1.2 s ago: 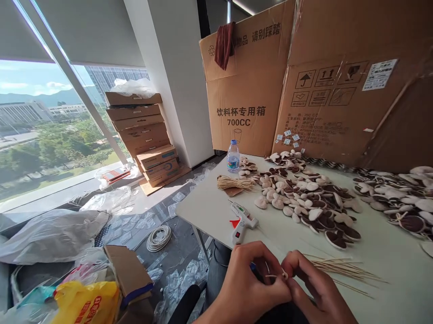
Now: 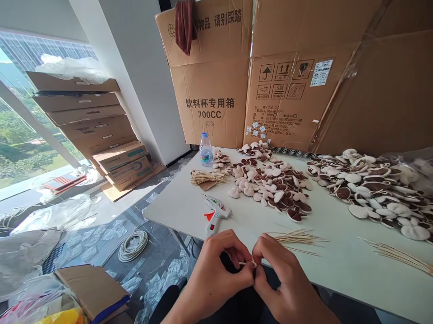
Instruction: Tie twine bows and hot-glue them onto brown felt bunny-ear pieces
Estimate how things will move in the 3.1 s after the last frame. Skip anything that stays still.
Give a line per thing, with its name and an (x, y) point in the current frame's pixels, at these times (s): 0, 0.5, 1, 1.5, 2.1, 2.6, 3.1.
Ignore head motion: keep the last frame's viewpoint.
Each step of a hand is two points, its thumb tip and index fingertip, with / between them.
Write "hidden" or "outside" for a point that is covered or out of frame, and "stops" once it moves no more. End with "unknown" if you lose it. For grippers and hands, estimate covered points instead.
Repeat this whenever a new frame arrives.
short piece of beige twine: (252, 263) (258, 263) (256, 257) (253, 249) (249, 243) (249, 249) (255, 250)
left hand: (250, 268)/(250, 269) (259, 268)/(254, 269) (262, 254)/(252, 260) (254, 247)/(250, 251) (248, 241)/(250, 241) (245, 245)/(248, 250) (255, 246)/(251, 251)
right hand: (260, 266)/(260, 273) (262, 265)/(265, 272) (260, 254)/(264, 265) (258, 242)/(257, 255) (253, 242)/(249, 244) (255, 251)/(254, 261) (260, 250)/(260, 256)

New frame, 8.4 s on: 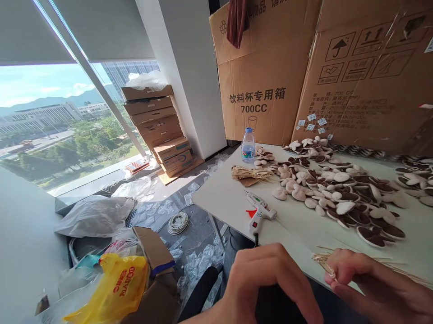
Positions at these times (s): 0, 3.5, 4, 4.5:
left hand: outside (306, 279)/(312, 276) (321, 284)/(319, 278) (308, 278)/(318, 277)

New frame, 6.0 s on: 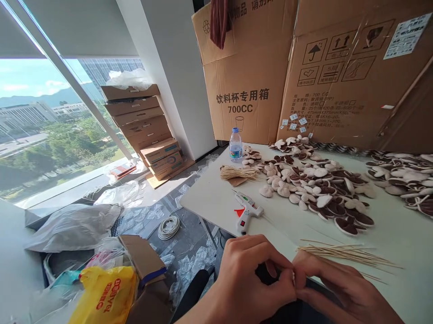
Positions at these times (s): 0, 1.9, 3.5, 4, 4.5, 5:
short piece of beige twine: (294, 277) (290, 278) (293, 275) (291, 256) (294, 260) (297, 262)
left hand: (286, 273)/(293, 276) (277, 268)/(277, 285) (278, 272)/(271, 288) (283, 262)/(279, 286) (284, 266)/(290, 294) (292, 263)/(288, 276)

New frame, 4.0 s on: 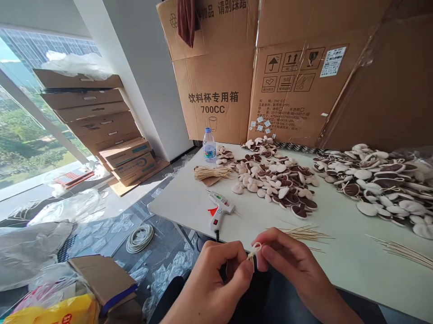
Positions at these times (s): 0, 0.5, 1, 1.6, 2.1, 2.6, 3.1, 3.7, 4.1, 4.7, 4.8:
short piece of beige twine: (254, 251) (257, 255) (259, 256) (259, 251) (260, 247) (257, 250) (262, 240) (265, 244) (259, 246) (261, 251) (260, 251)
left hand: (247, 259)/(244, 283) (249, 262)/(254, 288) (255, 257)/(252, 270) (261, 255)/(264, 247) (254, 249)/(261, 249) (251, 246)/(257, 255) (249, 251)/(251, 236) (247, 246)/(254, 249) (251, 245)/(256, 253) (256, 245)/(262, 256) (255, 246)/(259, 253)
right hand: (262, 244)/(254, 250) (260, 251)/(251, 251) (257, 253)/(257, 259) (258, 248)/(256, 255) (261, 245)/(259, 256) (261, 245)/(261, 257) (271, 235)/(267, 241) (271, 235)/(264, 235) (267, 244)/(262, 245) (267, 243)/(264, 249) (267, 244)/(264, 250)

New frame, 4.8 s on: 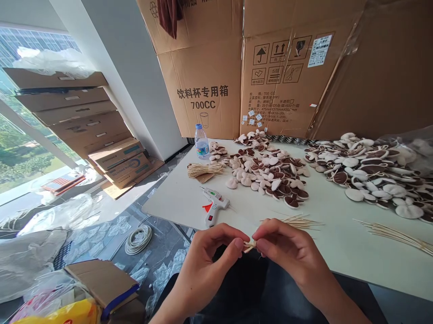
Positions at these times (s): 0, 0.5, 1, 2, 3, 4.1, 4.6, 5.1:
left hand: (245, 240)/(250, 246) (249, 247)/(254, 244) (247, 242)/(250, 242) (238, 234)/(247, 237) (235, 235)/(239, 251) (238, 238)/(238, 256) (239, 239)/(235, 264) (238, 241)/(235, 270)
right hand: (256, 238)/(254, 243) (255, 238)/(260, 239) (255, 239)/(255, 242) (251, 242)/(253, 252) (250, 248)/(249, 264) (250, 250)/(258, 263) (249, 254)/(256, 267) (252, 258)/(259, 271)

